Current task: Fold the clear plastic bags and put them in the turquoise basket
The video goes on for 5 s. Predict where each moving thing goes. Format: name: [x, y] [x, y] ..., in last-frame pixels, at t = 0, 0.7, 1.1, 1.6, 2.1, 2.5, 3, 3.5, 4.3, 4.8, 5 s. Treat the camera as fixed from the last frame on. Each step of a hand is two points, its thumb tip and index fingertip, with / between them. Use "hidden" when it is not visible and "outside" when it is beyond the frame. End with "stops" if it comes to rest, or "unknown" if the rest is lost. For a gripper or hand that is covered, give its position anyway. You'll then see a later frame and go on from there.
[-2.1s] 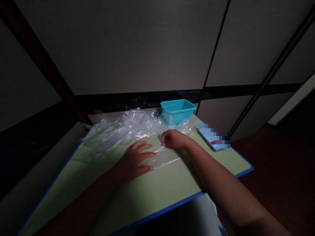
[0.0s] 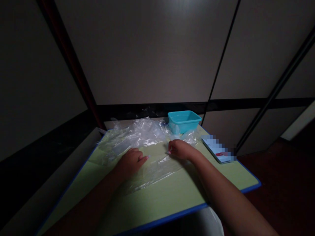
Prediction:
clear plastic bag: [154, 169] [164, 167] [165, 165] [166, 164] [165, 166] [164, 167] [164, 168] [164, 166] [161, 167] [157, 169] [157, 169]
left hand: [148, 157]/[140, 164] [160, 178]/[163, 173] [162, 186]/[168, 172] [163, 184]/[167, 173] [162, 183]/[166, 172] [161, 185]/[164, 174] [163, 186]/[166, 174] stops
right hand: [170, 154]/[170, 151] [180, 149]/[183, 149] [182, 159]/[181, 151] [180, 151]/[179, 150] [178, 161]/[182, 160] [178, 153]/[182, 156] [171, 148]/[176, 154] [171, 145]/[175, 147] [165, 141]/[172, 145] [165, 141]/[164, 147] [170, 143]/[164, 148]

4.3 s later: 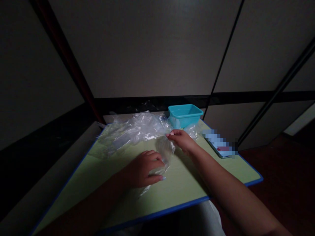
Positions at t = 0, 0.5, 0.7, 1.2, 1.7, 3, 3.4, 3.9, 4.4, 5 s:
clear plastic bag: [160, 161] [156, 163] [156, 163] [156, 164] [152, 167] [149, 169] [146, 174] [148, 173] [151, 173] [154, 172]
left hand: [162, 180]/[166, 169] [161, 180]/[165, 170] [160, 181]/[165, 170] [160, 183]/[167, 170] [155, 162]/[158, 161] [145, 139]/[155, 152] [140, 137]/[154, 147] [141, 137]/[153, 149] [148, 142]/[154, 149] [151, 148]/[155, 160]
right hand: [164, 135]/[172, 139] [164, 135]/[163, 141] [170, 137]/[163, 142] [163, 160]/[156, 151] [163, 163]/[157, 148] [155, 171]/[145, 153] [154, 186]/[143, 160] [162, 174]/[152, 151] [163, 166]/[154, 150] [167, 163]/[156, 149]

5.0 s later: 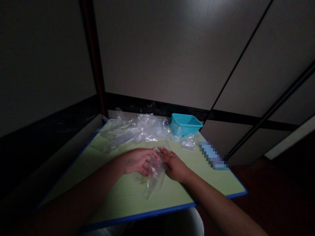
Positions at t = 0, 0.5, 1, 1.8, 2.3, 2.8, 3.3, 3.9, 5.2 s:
clear plastic bag: [155, 172] [150, 172] [148, 173] [149, 173] [148, 172] [150, 171] stops
left hand: [158, 149]/[158, 161] [156, 148]/[156, 159] [157, 148]/[157, 158] [155, 146]/[158, 157] [155, 148]/[157, 152] [157, 154]/[157, 154] [156, 150]/[155, 151] [156, 152]/[153, 154] [154, 149]/[152, 152]
right hand: [166, 167]/[157, 152] [164, 168]/[158, 149] [158, 175]/[155, 169] [156, 176]/[158, 175] [155, 178]/[154, 178] [158, 173]/[158, 174] [159, 172]/[158, 170] [158, 172]/[157, 171] [168, 173]/[156, 154]

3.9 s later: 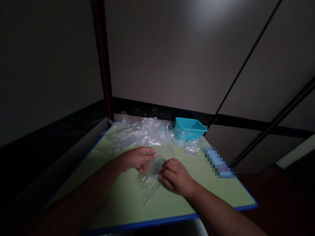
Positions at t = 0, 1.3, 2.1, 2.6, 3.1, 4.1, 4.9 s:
left hand: [159, 157]/[156, 159] [158, 153]/[156, 157] [152, 170]/[156, 158] [157, 156]/[156, 151] [160, 157]/[159, 151] [177, 188]/[173, 164] [178, 183]/[171, 162]
right hand: [161, 178]/[161, 177] [171, 179]/[159, 159] [163, 177]/[156, 161] [169, 165]/[166, 151] [167, 166]/[164, 152] [168, 166]/[167, 153] [167, 168]/[167, 153]

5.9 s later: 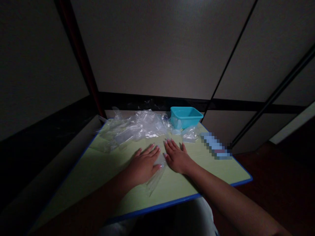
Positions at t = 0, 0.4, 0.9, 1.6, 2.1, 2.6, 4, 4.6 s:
clear plastic bag: [156, 168] [157, 168] [157, 169] [153, 171] [160, 155] [158, 157] stops
left hand: [160, 166]/[162, 152] [165, 171]/[161, 151] [164, 182]/[161, 150] [151, 143]/[153, 130] [151, 142]/[150, 144] [147, 156]/[143, 148] [158, 168]/[159, 141] [153, 167]/[157, 142]
right hand: [165, 155]/[165, 142] [165, 155]/[165, 142] [166, 159]/[160, 144] [162, 168]/[153, 154] [169, 151]/[167, 139] [163, 174]/[155, 173] [164, 168]/[163, 172] [165, 166]/[160, 169]

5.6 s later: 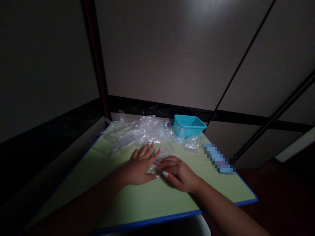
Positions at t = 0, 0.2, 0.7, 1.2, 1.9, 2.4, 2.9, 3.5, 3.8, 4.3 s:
left hand: [156, 176]/[161, 150] [156, 176]/[161, 151] [156, 176]/[161, 152] [156, 174]/[160, 151] [156, 173]/[160, 153] [156, 174]/[161, 156] [156, 177]/[161, 159] [148, 182]/[158, 156] [145, 173]/[154, 149] [147, 181]/[152, 150]
right hand: [165, 176]/[157, 176] [164, 178]/[160, 181] [163, 176]/[158, 175] [165, 177]/[160, 176] [166, 180]/[160, 178] [166, 179]/[162, 179] [165, 181]/[160, 180] stops

